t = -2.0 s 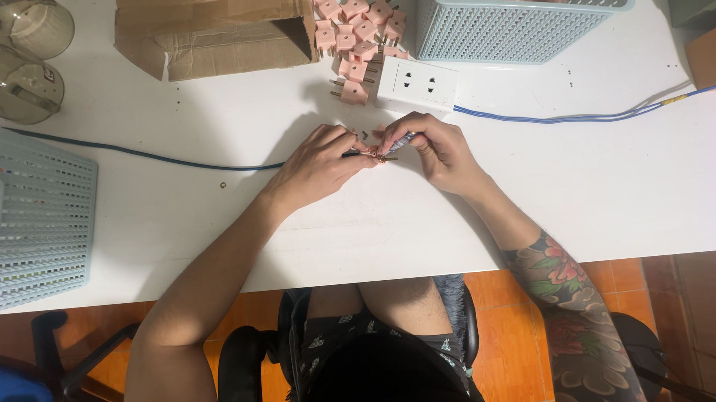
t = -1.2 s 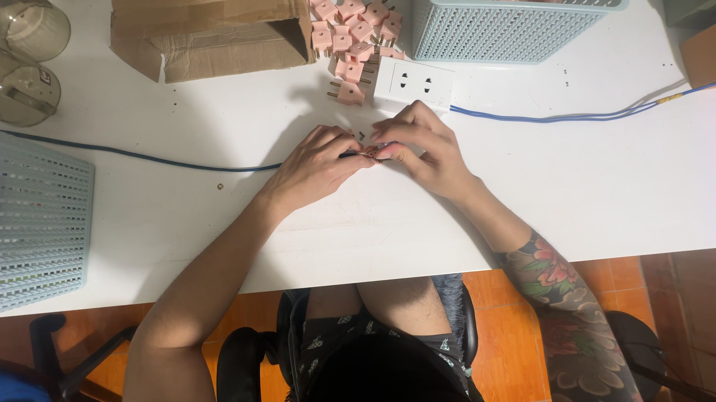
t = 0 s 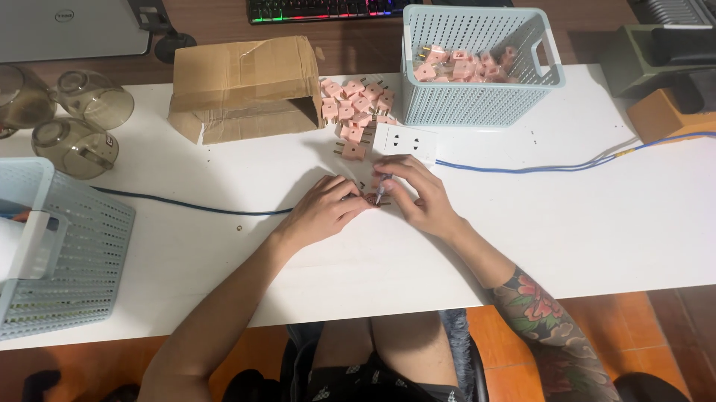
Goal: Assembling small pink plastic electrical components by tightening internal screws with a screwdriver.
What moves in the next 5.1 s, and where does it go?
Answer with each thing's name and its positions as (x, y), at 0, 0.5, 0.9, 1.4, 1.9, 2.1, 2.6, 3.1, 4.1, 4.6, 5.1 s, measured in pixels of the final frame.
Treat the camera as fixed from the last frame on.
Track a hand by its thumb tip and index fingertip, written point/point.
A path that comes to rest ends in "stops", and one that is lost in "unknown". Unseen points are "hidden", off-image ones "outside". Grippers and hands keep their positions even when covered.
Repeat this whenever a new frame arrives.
small clear-handled screwdriver: (383, 189) (385, 189) (385, 188) (385, 183) (406, 172) (409, 169) (410, 168) (407, 167) (390, 181) (389, 185) (381, 187)
tiny pink cable clamp: hidden hidden hidden hidden (354, 178) (354, 178) (353, 180) (367, 199) hidden hidden hidden
left hand: (362, 207)/(362, 210) (364, 208)/(364, 210) (366, 209)/(365, 209) (367, 206)/(366, 195) (352, 186)/(346, 168) (357, 188)/(349, 166) (355, 192)/(353, 172) (375, 212)/(377, 197) (375, 211)/(372, 194) stops
right hand: (387, 183)/(377, 169) (384, 187)/(371, 175) (383, 184)/(377, 168) (380, 188)/(373, 175) (403, 174)/(412, 161) (405, 169)/(413, 157) (405, 167)/(412, 153) (406, 167)/(410, 152) (391, 185)/(387, 171) (394, 186)/(385, 177) (381, 194)/(376, 181)

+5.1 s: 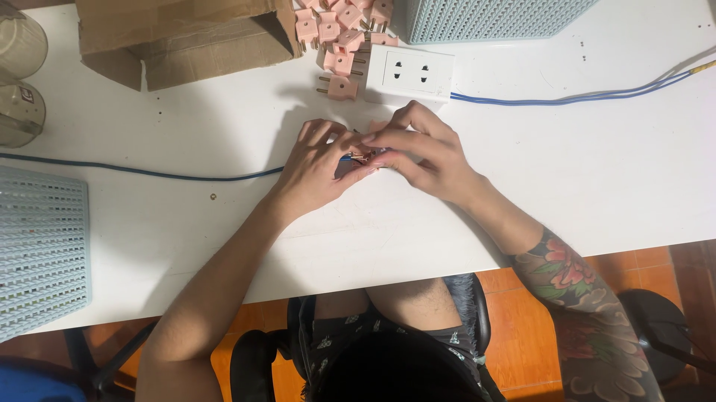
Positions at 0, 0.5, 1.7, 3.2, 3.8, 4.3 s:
small clear-handled screwdriver: (378, 148) (385, 138) (432, 134) (410, 136) (401, 136) (409, 140)
pink plug body with blue cable: (369, 159) (369, 158) (367, 157) (364, 131) (357, 129) (322, 100)
pink plug cover: (376, 126) hidden (382, 131) (361, 129) (355, 127) (317, 101)
left hand: (374, 168)/(366, 147) (373, 171)/(362, 149) (354, 170)/(354, 147) (352, 150)/(349, 125) (350, 141)/(352, 123) (313, 113)/(307, 88)
right hand: (378, 158)/(371, 141) (387, 136)/(373, 111) (388, 143)/(396, 123) (362, 143)/(363, 111) (358, 142)/(362, 119) (372, 132)/(369, 127)

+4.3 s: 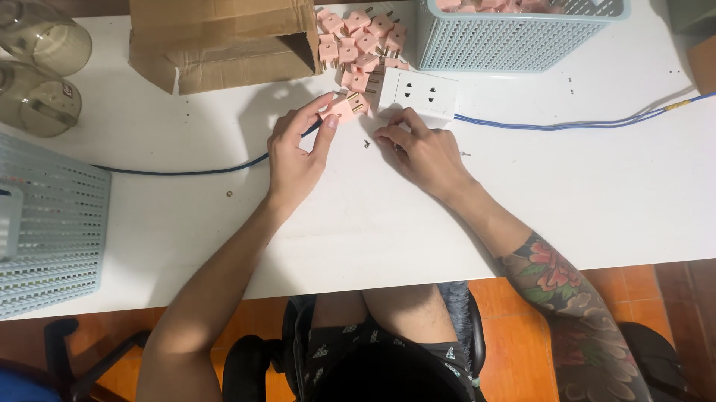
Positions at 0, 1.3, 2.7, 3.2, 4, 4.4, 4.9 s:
small clear-handled screwdriver: (416, 151) (400, 152) (419, 138) (410, 152) (405, 147) (392, 154) (389, 150)
pink plug body with blue cable: (341, 108) (359, 133) (361, 130) (348, 108) (343, 109) (350, 122) (354, 138)
pink plug cover: (339, 107) (357, 131) (359, 128) (348, 108) (343, 110) (350, 122) (354, 138)
left hand: (334, 118)/(330, 96) (359, 140)/(365, 119) (356, 135)/(360, 122) (340, 121)/(335, 109) (336, 121)/(340, 111) (347, 132)/(351, 125) (356, 140)/(364, 132)
right hand: (383, 142)/(380, 137) (371, 148)/(375, 138) (395, 122)/(394, 100) (378, 142)/(378, 138) (366, 142)/(368, 140) stops

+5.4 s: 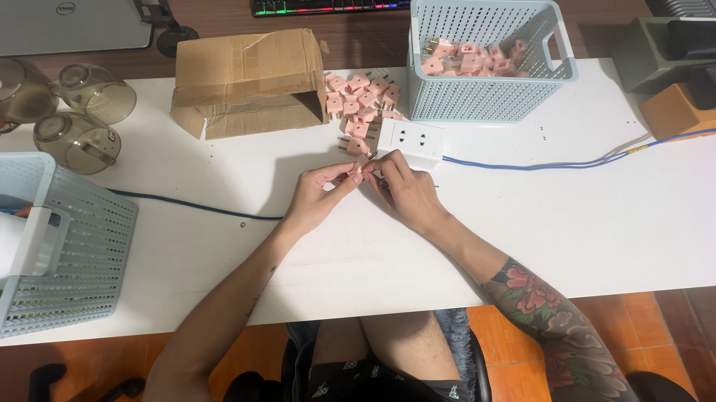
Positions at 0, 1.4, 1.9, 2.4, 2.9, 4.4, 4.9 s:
small clear-handled screwdriver: (387, 184) (379, 163) (381, 166) (379, 170) (380, 161) (382, 167) (381, 169)
pink plug body with blue cable: (359, 169) (337, 143) (338, 144) (342, 146) (340, 145) (343, 150) (343, 151)
pink plug cover: (359, 169) (337, 144) (338, 145) (342, 147) (341, 146) (344, 152) (344, 152)
left hand: (360, 178)/(362, 166) (333, 153)/(335, 143) (334, 155)/(335, 144) (339, 156)/(340, 144) (340, 159)/(336, 148) stops
right hand: (368, 178)/(372, 171) (387, 171)/(386, 159) (384, 174)/(384, 163) (386, 175)/(382, 168) (389, 169)/(387, 166) (377, 175)/(385, 166) (375, 177)/(379, 170)

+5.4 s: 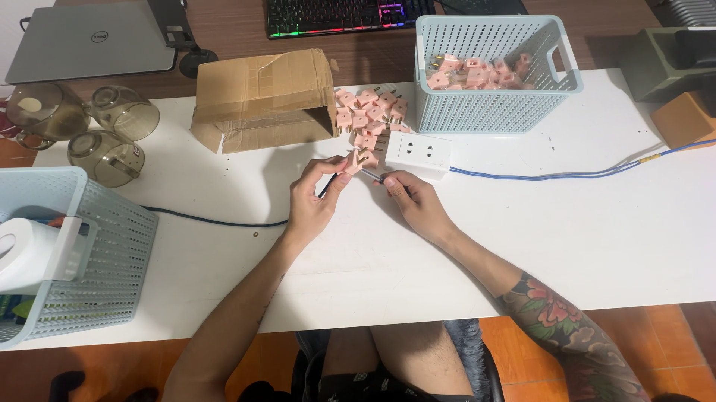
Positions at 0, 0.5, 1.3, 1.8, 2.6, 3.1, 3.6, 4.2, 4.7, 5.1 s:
small clear-handled screwdriver: (383, 180) (384, 179) (383, 179) (385, 179) (389, 186) (388, 190) (387, 186) (383, 193) (383, 201) (382, 202)
left hand: (345, 176)/(344, 165) (345, 175)/(343, 165) (345, 174)/(342, 164) (347, 175)/(343, 164) (347, 181)/(342, 171) (345, 182)/(339, 170) (342, 180)/(338, 171) (345, 182)/(342, 174) stops
right hand: (386, 180)/(380, 189) (383, 181)/(381, 181) (388, 178)/(383, 186) (387, 174)/(385, 185) (385, 193)/(389, 185) (381, 196)/(385, 187) (383, 188)/(380, 189) (384, 193)/(381, 199) (384, 198)/(381, 217) (375, 210)/(379, 207)

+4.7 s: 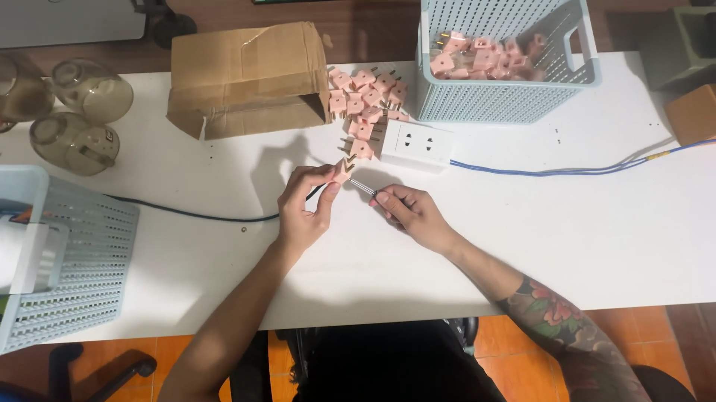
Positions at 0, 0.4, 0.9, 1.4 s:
pink plug cover: (342, 173) (341, 173) (342, 173) (332, 162)
left hand: (335, 183)/(334, 175) (334, 181)/(331, 173) (335, 181)/(332, 173) (318, 169)/(323, 156)
right hand: (379, 194)/(375, 212) (369, 206)/(373, 201) (375, 199)/(374, 205) (390, 195)/(379, 193)

